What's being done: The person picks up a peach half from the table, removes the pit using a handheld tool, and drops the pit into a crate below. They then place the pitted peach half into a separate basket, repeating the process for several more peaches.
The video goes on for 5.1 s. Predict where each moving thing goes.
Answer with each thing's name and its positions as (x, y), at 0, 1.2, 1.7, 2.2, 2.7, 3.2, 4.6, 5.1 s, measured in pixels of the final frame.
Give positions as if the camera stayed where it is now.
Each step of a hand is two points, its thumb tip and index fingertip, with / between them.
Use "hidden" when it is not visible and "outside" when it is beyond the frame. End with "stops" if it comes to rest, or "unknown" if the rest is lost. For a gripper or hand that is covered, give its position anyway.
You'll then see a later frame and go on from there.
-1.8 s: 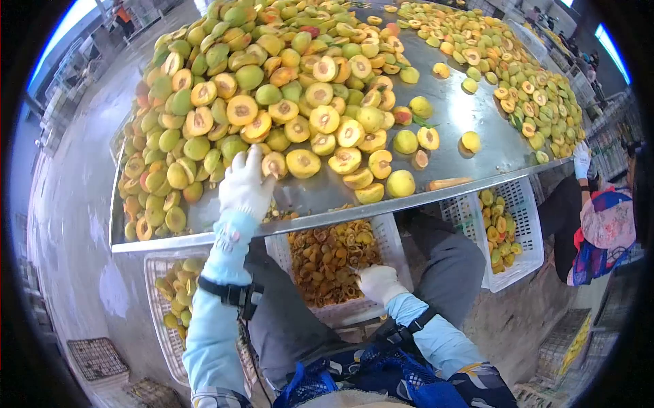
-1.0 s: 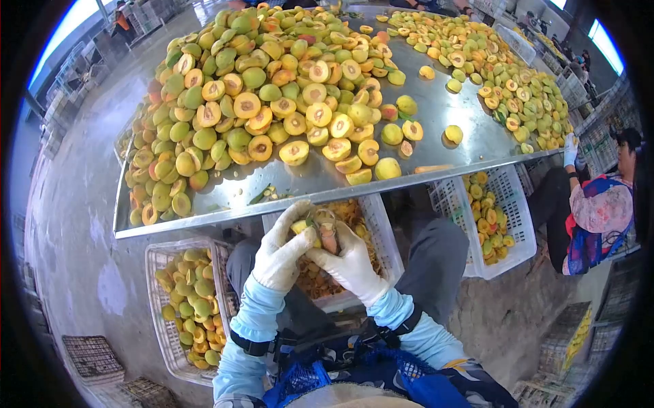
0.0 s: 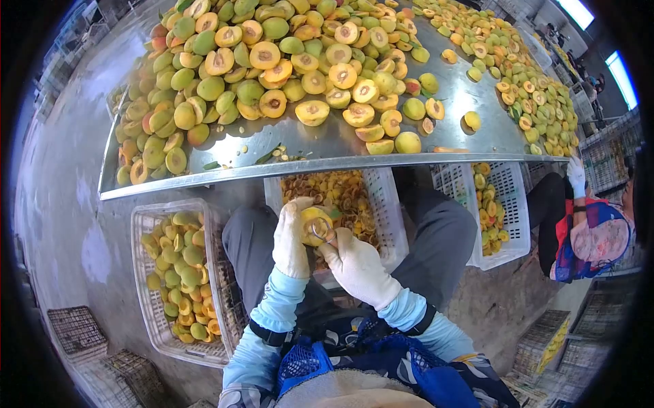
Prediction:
wooden-handled pitting tool: (327, 236) (331, 239) (342, 270) (329, 285) (391, 215) (467, 115) (382, 189) (403, 206)
peach half: (315, 225) (324, 222) (328, 236) (311, 235) hidden hidden hidden hidden
peach half: (471, 121) (471, 121) (471, 121) (471, 121) (471, 121) hidden (355, 204) (350, 211)
left hand: (286, 207)/(313, 202) (313, 206)/(323, 205) (324, 213)/(332, 220) (279, 211)/(305, 213) (255, 185)/(249, 161) (453, 103)/(449, 79) (339, 189)/(347, 178) (322, 199)/(341, 186)
right hand: (325, 248)/(336, 240) (321, 237)/(321, 249) (321, 251)/(323, 267) (327, 265)/(328, 291) (397, 226)/(397, 217) (466, 117)/(463, 117) (364, 201)/(361, 183) (404, 221)/(410, 209)

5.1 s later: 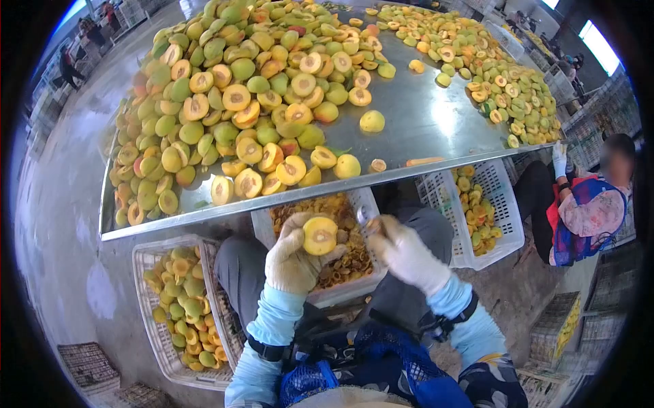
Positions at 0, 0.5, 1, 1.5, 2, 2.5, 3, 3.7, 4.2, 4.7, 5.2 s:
wooden-handled pitting tool: (372, 224) (330, 260) (324, 267) (322, 267) (330, 282) (338, 261) (329, 263) (385, 255) (367, 253) (330, 262) (327, 262)
peach half: (320, 236) (317, 251) (317, 255) (313, 248) (323, 255) hidden hidden hidden hidden hidden hidden
peach half: (222, 191) (222, 191) (222, 191) (222, 191) (222, 191) (222, 191) (218, 186) (241, 223) (315, 252) (307, 252) (309, 251)
left hand: (293, 228)/(311, 214) (287, 235)/(314, 227) (292, 244)/(309, 233) (298, 229)/(309, 228) (314, 234)/(329, 240) (191, 255)/(184, 245) (234, 189)/(210, 171) (213, 209)/(238, 202) (282, 232)/(314, 224) (273, 235)/(303, 228) (276, 241)/(303, 229)
right hand: (374, 239)/(380, 227) (327, 272)/(335, 272) (322, 275)/(327, 274) (317, 265)/(313, 275) (325, 265)/(322, 289) (333, 263)/(343, 266) (329, 265)/(324, 267) (390, 228)/(373, 237) (364, 254)/(358, 250) (328, 275)/(338, 263) (323, 273)/(336, 272)

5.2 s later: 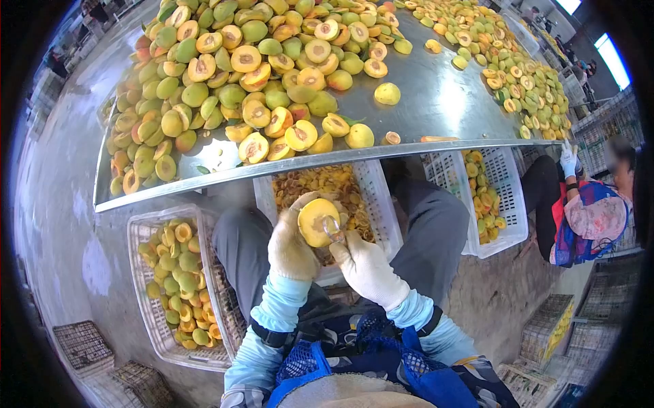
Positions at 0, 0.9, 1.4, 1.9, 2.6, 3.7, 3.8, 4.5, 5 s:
wooden-handled pitting tool: (336, 236) hidden hidden hidden (347, 252) (315, 231) (316, 231) (318, 258) (351, 252)
peach half: (253, 149) (253, 149) (253, 149) (253, 149) (253, 150) (300, 216) (300, 216) (317, 226) (210, 242)
left hand: (283, 210)/(313, 198) (303, 209)/(301, 202) unknown
right hand: (332, 248)/(345, 248) (318, 248)/(317, 264) unknown

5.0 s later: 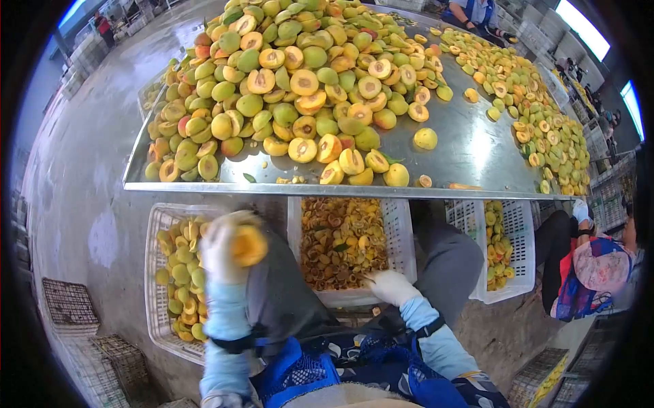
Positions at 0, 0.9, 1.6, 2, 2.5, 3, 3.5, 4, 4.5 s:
wooden-handled pitting tool: (370, 279) (368, 248) (334, 255) (336, 255) (346, 260) (342, 258) (333, 270) (354, 259) (198, 198)
peach half: (276, 146) (308, 217) (331, 238) (329, 246) (340, 237) (332, 233) (327, 244) (264, 231) hidden
left hand: (231, 221)/(247, 218) (279, 188)/(315, 191) (322, 217)/(331, 228) (321, 209)/(338, 225) (330, 223)/(331, 219) (318, 215)/(324, 214) (320, 227)/(333, 228) (228, 219)/(258, 210) (217, 313)/(208, 306)
right hand: (362, 285)/(363, 282) (365, 260)/(364, 254) (329, 263)/(332, 266) (336, 262)/(342, 264) (341, 256)/(340, 264) (333, 251)/(335, 267) (325, 255)/(325, 276) (359, 270)/(365, 267) (185, 181)/(190, 198)

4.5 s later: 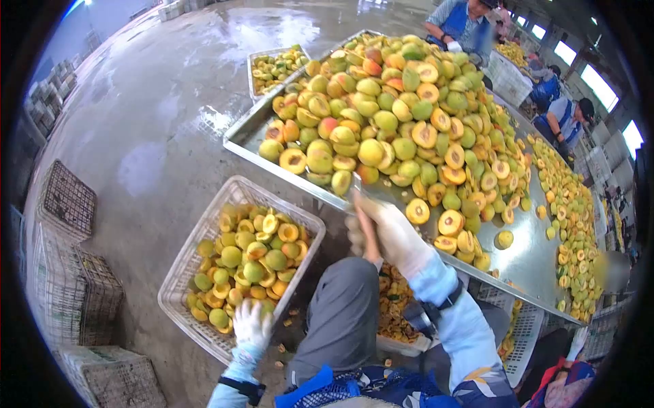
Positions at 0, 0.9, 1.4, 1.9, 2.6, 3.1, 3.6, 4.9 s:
wooden-handled pitting knife: (517, 287) (517, 287) (517, 287) (517, 287) (512, 284) (532, 272) (463, 309) (431, 313)
peach half: (417, 211) (417, 211) (417, 211) (417, 211) (417, 211) (437, 223) (449, 304) (424, 304)
white plastic basket of peach halves: (243, 267) (243, 268) (254, 272) (268, 278) stops
left hand: (269, 317)/(260, 306) (277, 330)/(268, 315) unknown
right hand: (361, 200)/(352, 216) (378, 347)/(385, 346) unknown

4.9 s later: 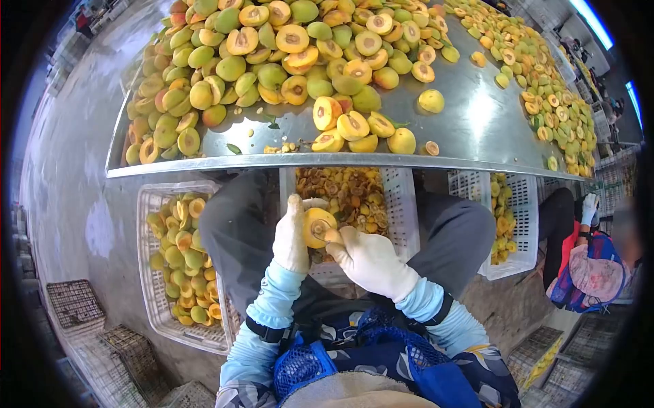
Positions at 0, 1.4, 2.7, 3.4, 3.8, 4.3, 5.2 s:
wooden-handled pitting knife: (332, 236) (356, 242) (345, 247) (330, 234) (328, 233) (341, 253) (352, 229)
peach half: (294, 90) (294, 90) (304, 226) (321, 220) (324, 217) (333, 218) hidden
left hand: (289, 196)/(323, 204) (198, 216)/(187, 203) (262, 200)/(303, 194) (300, 199)/(315, 198) (313, 196)/(321, 193) (329, 194)/(335, 200) (289, 107)/(289, 82)
right hand: (330, 247)/(346, 242) (347, 246)/(353, 246) (348, 258)/(349, 247) (325, 244)/(335, 240) (325, 238)/(327, 238) (329, 233)/(329, 253) (348, 231)/(354, 235)

